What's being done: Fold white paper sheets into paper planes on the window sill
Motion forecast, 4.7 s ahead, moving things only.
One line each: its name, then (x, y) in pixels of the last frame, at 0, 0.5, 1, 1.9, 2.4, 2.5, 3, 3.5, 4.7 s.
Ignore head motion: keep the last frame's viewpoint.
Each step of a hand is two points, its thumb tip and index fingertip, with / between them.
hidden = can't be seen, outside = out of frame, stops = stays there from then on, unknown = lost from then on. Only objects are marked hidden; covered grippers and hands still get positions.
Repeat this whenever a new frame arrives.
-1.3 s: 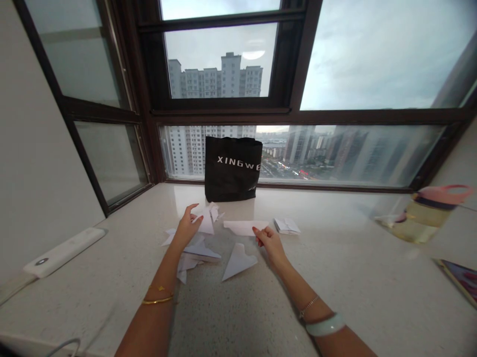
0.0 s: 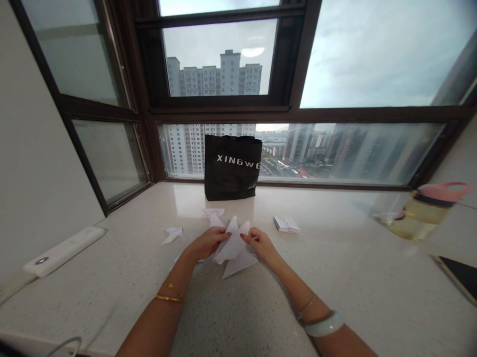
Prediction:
white folded paper boat: (238, 241) (236, 243) (240, 236) (241, 241) (245, 230) (246, 229) (242, 241) (243, 232) (250, 234)
white folded paper boat: (201, 254) (201, 254) (201, 254) (201, 254) (193, 251) (192, 253) (226, 227) hidden hidden
left hand: (234, 236)/(238, 235) (237, 233)/(240, 229) (231, 225)/(244, 240) (227, 225)/(231, 226) (206, 230)/(204, 230) (202, 243)/(196, 240) (227, 224)/(224, 231) (237, 239)/(235, 241) (229, 229)/(223, 228)
right hand: (241, 235)/(243, 241) (243, 235)/(241, 240) (249, 230)/(252, 239) (252, 234)/(257, 237) (258, 234)/(262, 237) (258, 233)/(262, 236) (242, 240)/(244, 241) (243, 237)/(244, 235) (263, 233)/(265, 238)

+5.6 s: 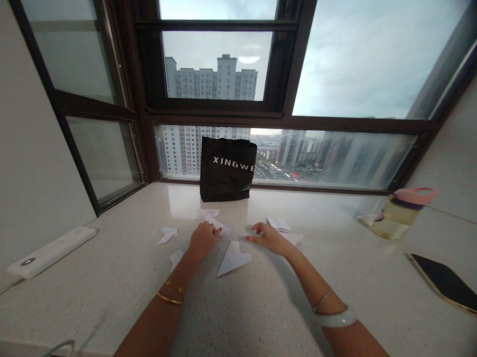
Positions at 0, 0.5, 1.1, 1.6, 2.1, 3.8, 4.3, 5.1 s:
white triangular paper plane: (233, 259) (239, 234) (240, 232) (234, 233) (238, 234) (230, 254) (231, 251) (235, 244)
white triangular paper plane: (221, 228) (218, 236) (228, 242) hidden hidden hidden hidden hidden
left hand: (218, 230)/(214, 236) (216, 238)/(220, 230) (222, 241)/(220, 237) (223, 222)/(234, 235) (235, 240)/(237, 240) (219, 222)/(214, 215) (212, 218)/(209, 214) (232, 232)/(240, 239)
right hand: (252, 239)/(254, 232) (243, 230)/(248, 230) (246, 229)/(247, 220) (244, 235)/(241, 219) (244, 232)/(245, 218) (235, 249)/(240, 251) (234, 247)/(239, 249) (236, 236)/(242, 240)

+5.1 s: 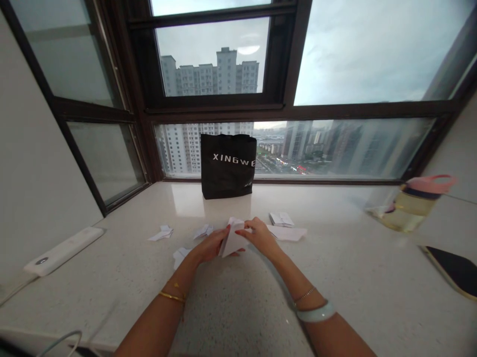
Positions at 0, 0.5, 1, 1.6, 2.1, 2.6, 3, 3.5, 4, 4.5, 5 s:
white triangular paper plane: (234, 239) (234, 238) (263, 260) (296, 250) stops
small white origami butterfly: (162, 233) (162, 233) (162, 233) (162, 233) (186, 227) (210, 220) (230, 215) hidden hidden hidden hidden
small white origami butterfly: (203, 231) (203, 231) (203, 231) (203, 231) (203, 231) (205, 239) (238, 223) (235, 220) (238, 220) (234, 231) (236, 228)
left hand: (231, 228)/(240, 234) (240, 242)/(244, 237) (260, 280)/(255, 236) (258, 266)/(261, 269) (169, 229)/(161, 230) unknown
right hand: (236, 231)/(243, 235) (238, 231)/(241, 233) (259, 259)/(260, 262) (304, 248)/(315, 247) (235, 242)/(236, 233) (218, 228)/(219, 228) (246, 223)/(246, 218) (244, 224)/(240, 220) (243, 222)/(246, 214) (235, 231)/(235, 226) (235, 229)/(236, 231)

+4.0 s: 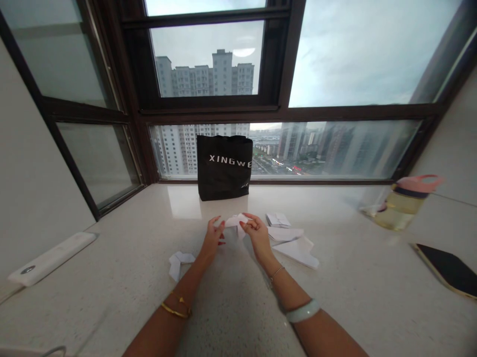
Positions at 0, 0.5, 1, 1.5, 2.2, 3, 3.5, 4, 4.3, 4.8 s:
small white origami butterfly: (236, 223) (229, 233) (230, 231) (230, 230) (226, 234) (227, 235) (232, 232) (257, 254) (289, 276) (291, 273)
small white origami butterfly: (179, 263) (179, 263) (179, 263) (180, 262) (219, 231) hidden hidden hidden hidden hidden
left hand: (224, 223)/(220, 219) (226, 226)/(233, 231) (232, 230)/(230, 221) (181, 264)/(180, 256) (222, 233)/(223, 233) (223, 232)/(231, 227) (228, 232)/(231, 224) (229, 230)/(226, 216) (232, 236)/(233, 231) (231, 236)/(232, 235)
right hand: (241, 224)/(243, 216) (233, 232)/(233, 227) (232, 231)/(233, 232) (233, 227)/(238, 236) (230, 232)/(229, 233) (230, 233)/(230, 234) (230, 232)/(233, 226) (248, 249)/(258, 256) (298, 273)/(302, 276) (302, 271)/(309, 267)

